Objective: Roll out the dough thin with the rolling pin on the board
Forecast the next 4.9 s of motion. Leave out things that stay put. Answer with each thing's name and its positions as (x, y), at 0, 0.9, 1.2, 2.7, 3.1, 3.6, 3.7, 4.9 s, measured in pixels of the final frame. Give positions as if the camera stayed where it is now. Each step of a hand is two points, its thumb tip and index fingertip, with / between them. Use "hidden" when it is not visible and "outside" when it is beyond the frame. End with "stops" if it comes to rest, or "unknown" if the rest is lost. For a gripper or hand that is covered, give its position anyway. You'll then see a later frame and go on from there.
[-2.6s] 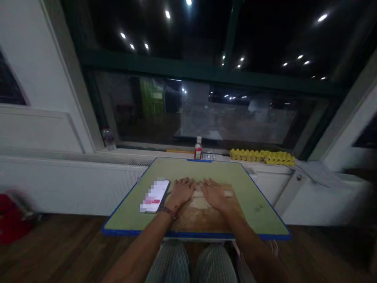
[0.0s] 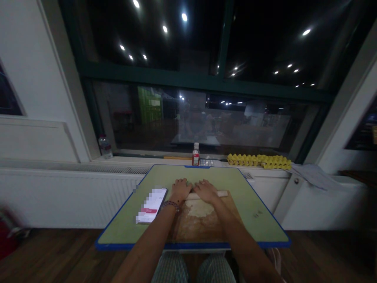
wooden rolling pin: (204, 195) (213, 182) (213, 176) (180, 184) (180, 183) (193, 176) (192, 177) (176, 188)
left hand: (190, 184)/(188, 182) (183, 179)/(182, 170) (186, 180)/(188, 176) unknown
right hand: (195, 188)/(194, 186) (209, 182)/(209, 177) (209, 176)/(207, 180) (172, 188)/(178, 191) (174, 186)/(180, 190) (187, 176)/(192, 182) (183, 179)/(189, 185) (169, 192)/(177, 195)

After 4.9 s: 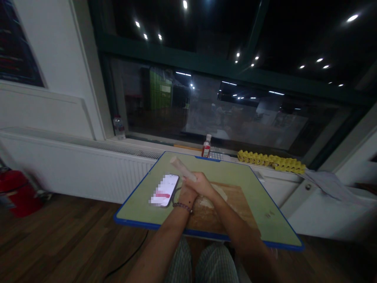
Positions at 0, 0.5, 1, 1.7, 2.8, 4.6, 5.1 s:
wooden rolling pin: (190, 176) (183, 181) (201, 170) (215, 166) (195, 172) (227, 166) (226, 183)
right hand: (183, 179)/(190, 183) (179, 184)/(186, 184) (191, 170)/(194, 176) (208, 162)/(210, 171) (189, 168)/(192, 170) (222, 158)/(221, 165) (219, 180)/(221, 180)

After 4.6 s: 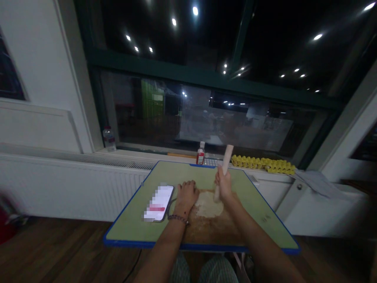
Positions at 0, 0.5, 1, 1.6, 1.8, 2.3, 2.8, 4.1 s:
wooden rolling pin: (223, 173) (223, 190) (225, 191) (216, 196) (215, 199) (215, 202) (212, 198) (209, 193)
left hand: (195, 187)/(195, 185) (196, 181)/(194, 180) (208, 203)/(200, 194) (195, 180)/(197, 178) (194, 181)/(196, 179) (200, 187)/(201, 183) (201, 188)/(197, 178) (197, 177)/(194, 171)
right hand: (217, 166)/(216, 173) (216, 188)/(218, 188) (218, 188)/(221, 188) (209, 196)/(210, 192) (205, 200)/(206, 193) (209, 191)/(211, 194) (221, 188)/(220, 186) (215, 178)/(219, 178)

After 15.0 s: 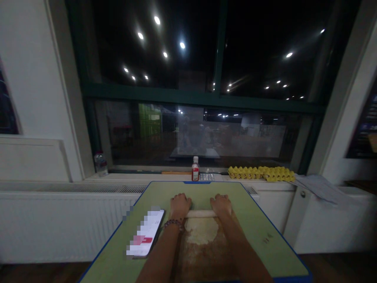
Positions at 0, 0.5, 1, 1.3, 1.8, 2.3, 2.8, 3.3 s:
wooden rolling pin: (204, 213) (203, 213) (204, 213) (204, 213) (204, 213) (205, 216) (206, 218) (206, 224)
left hand: (188, 198)/(186, 201) (188, 198)/(186, 201) (189, 198)/(186, 202) (189, 198)/(187, 202) (189, 199)/(187, 202) (193, 208)/(192, 208) (193, 212)/(194, 212) (194, 216)/(196, 210)
right hand: (213, 198)/(216, 200) (213, 198)/(215, 200) (213, 198)/(216, 201) (213, 198)/(215, 201) (211, 201)/(215, 201) (210, 206)/(212, 206) (215, 211)/(212, 210) (215, 215)/(213, 210)

